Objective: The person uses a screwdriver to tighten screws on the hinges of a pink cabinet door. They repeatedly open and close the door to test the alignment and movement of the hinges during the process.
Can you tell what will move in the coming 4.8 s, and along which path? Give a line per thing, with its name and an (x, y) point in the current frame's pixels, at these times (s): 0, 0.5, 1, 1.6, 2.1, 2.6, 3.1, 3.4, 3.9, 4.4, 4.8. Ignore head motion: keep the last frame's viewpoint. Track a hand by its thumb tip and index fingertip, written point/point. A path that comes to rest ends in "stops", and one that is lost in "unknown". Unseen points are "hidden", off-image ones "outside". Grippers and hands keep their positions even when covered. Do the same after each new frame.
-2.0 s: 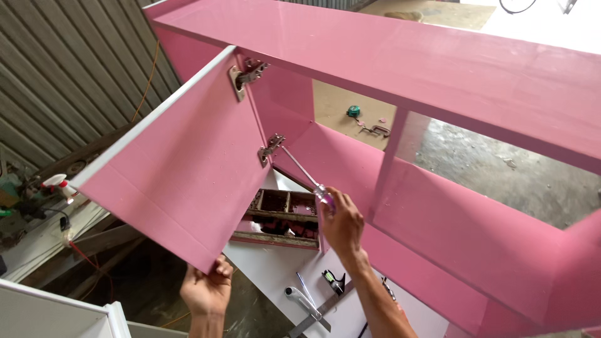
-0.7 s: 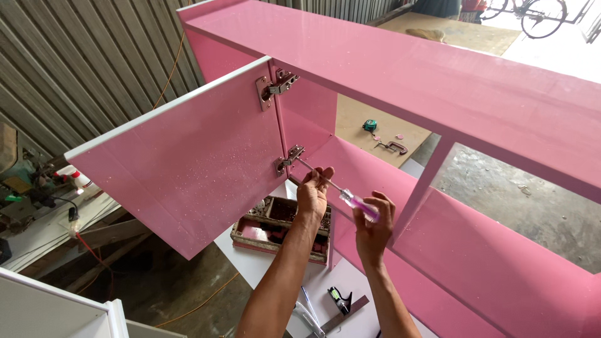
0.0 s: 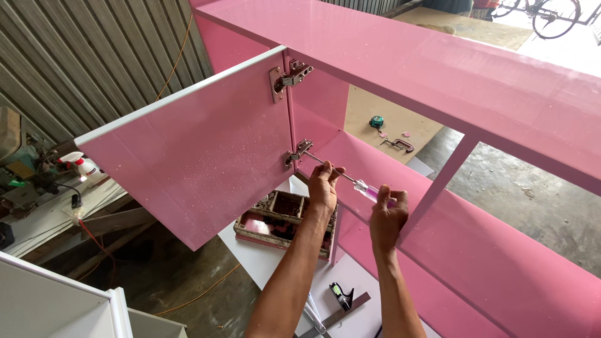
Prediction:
purple-handled screwdriver: (352, 180) (351, 179) (352, 180) (353, 178) (344, 173) (346, 170) (341, 170) (346, 173) stops
left hand: (326, 161)/(327, 165) (332, 162)/(338, 162) (333, 162)/(339, 167) (372, 193)/(376, 172) (379, 192)/(380, 182) (376, 190)/(377, 183) (377, 206)/(375, 185) (382, 191)/(385, 177) (370, 187)/(372, 184) (380, 189)/(375, 180) (365, 194)/(372, 181)
right hand: (386, 185)/(381, 195) (379, 183)/(383, 192) (369, 191)/(394, 183) (383, 190)/(389, 188) (384, 189)/(390, 186) (390, 188)/(387, 187) (393, 188)/(384, 194) (383, 192)/(390, 187) (395, 190)/(384, 194) (382, 192)/(394, 183) (384, 192)/(397, 181)

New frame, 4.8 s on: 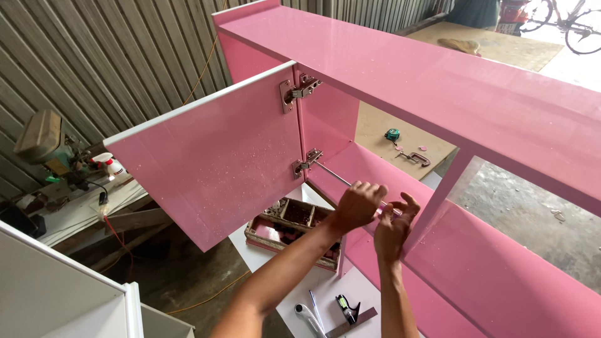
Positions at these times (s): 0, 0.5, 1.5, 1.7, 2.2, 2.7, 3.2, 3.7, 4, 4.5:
purple-handled screwdriver: (352, 186) (349, 184) (375, 169) (375, 140) (373, 129) (379, 133) (378, 120) (360, 113) stops
left hand: (373, 207)/(380, 195) (376, 213)/(378, 200) (375, 169)/(375, 154) (334, 133)/(326, 120) (324, 98)/(324, 97) (384, 142)/(383, 113) (396, 143)/(399, 130) (403, 128)/(414, 125) (397, 150)/(403, 127) (391, 132)/(424, 116)
right hand: (391, 205)/(405, 195) (390, 205)/(405, 194) (405, 181)/(412, 176) (419, 168)/(426, 166) (421, 157)/(426, 152) (406, 143)/(423, 147) (413, 140)/(440, 125) (416, 135)/(439, 123) (424, 129)/(451, 113) (425, 129)/(440, 119)

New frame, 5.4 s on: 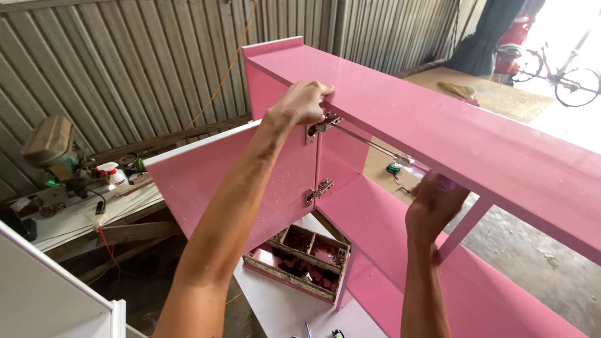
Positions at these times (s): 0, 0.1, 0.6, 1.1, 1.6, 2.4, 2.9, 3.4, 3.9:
left hand: (322, 119)/(335, 94) (322, 114)/(336, 104) (321, 114)/(330, 109) (327, 98)/(324, 111) (328, 95)/(320, 110) (326, 104)/(333, 104) stops
right hand: (433, 174)/(448, 169) (432, 167)/(443, 166) (426, 164)/(433, 170) (426, 167)/(428, 182) (432, 161)/(431, 170) (422, 177)/(441, 168) (426, 168)/(442, 164) (427, 167)/(435, 168) (427, 161)/(427, 166)

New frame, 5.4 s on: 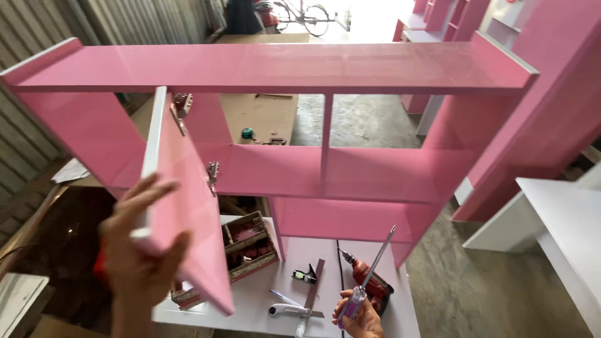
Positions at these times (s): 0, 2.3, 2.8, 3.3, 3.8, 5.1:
purple-handled screwdriver: (366, 280) hidden hidden (354, 274) (389, 249) (320, 197)
pink cabinet door: (183, 197) (267, 138) (265, 139) (280, 142) (258, 138) (240, 175)
left hand: (189, 229)/(154, 196) (198, 138)/(178, 113) (206, 152)/(192, 129) (200, 175)/(193, 163) (241, 141)/(199, 131) (207, 203)/(203, 201)

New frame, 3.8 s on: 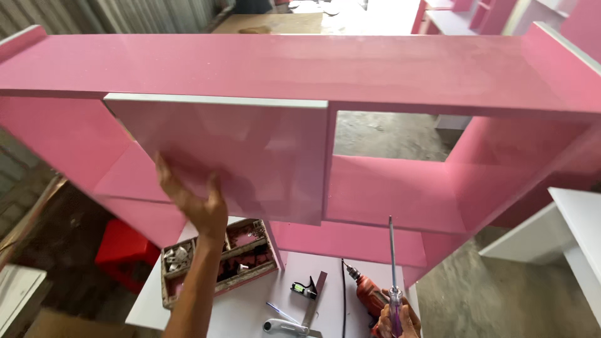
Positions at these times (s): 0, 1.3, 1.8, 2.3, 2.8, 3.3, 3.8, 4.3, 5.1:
purple-handled screwdriver: (394, 284) (313, 234) (244, 156) (240, 151) (241, 154) (237, 149) (238, 152) (239, 150) (243, 115)
pink cabinet door: (239, 160) (187, 244) (95, 252) (99, 242) (88, 257) (86, 257) (84, 257) (85, 257) (79, 259)
left hand: (214, 168)/(158, 156) (110, 317)/(105, 314) outside (90, 176)/(39, 127) (148, 123)/(137, 92) (152, 125)/(143, 90) (136, 115)/(145, 95) (140, 112)/(146, 94) (139, 108)/(126, 98)
right hand: (405, 305)/(385, 288) (333, 264)/(331, 243) (267, 182)/(267, 158) (264, 172)/(261, 153) (264, 173)/(259, 154) (264, 172)/(259, 152) (262, 175)/(258, 155) (265, 170)/(259, 153) (276, 115)/(285, 105)

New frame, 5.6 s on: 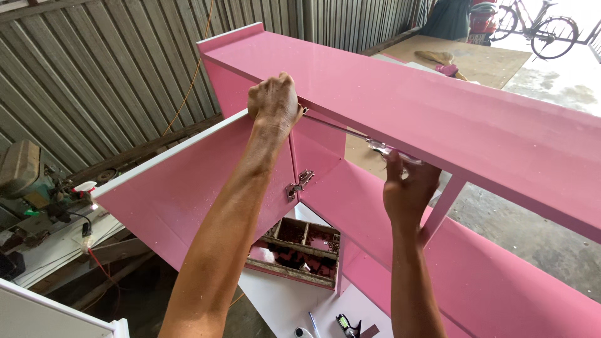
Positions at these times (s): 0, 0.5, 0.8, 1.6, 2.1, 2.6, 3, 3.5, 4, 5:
purple-handled screwdriver: (363, 138) (367, 137) (368, 135) (368, 134) (370, 137) (369, 136) (369, 135) (371, 137) (370, 137) (360, 198)
left hand: (286, 101)/(285, 92) (287, 101)/(286, 91) (288, 99)/(285, 88) (287, 99)/(286, 91) (286, 100)/(286, 93) (288, 99)/(285, 91) (287, 101)/(286, 92) (305, 109)/(283, 92) (303, 106)/(283, 91) (302, 111)/(281, 70)
right hand: (394, 162)/(419, 146) (397, 152)/(412, 141) (396, 145)/(410, 141) (405, 141)/(417, 137) (408, 142)/(406, 151) (400, 138)/(420, 134) (399, 139)/(398, 152) (400, 143)/(397, 168) (401, 144)/(394, 166) (387, 214)/(392, 215)

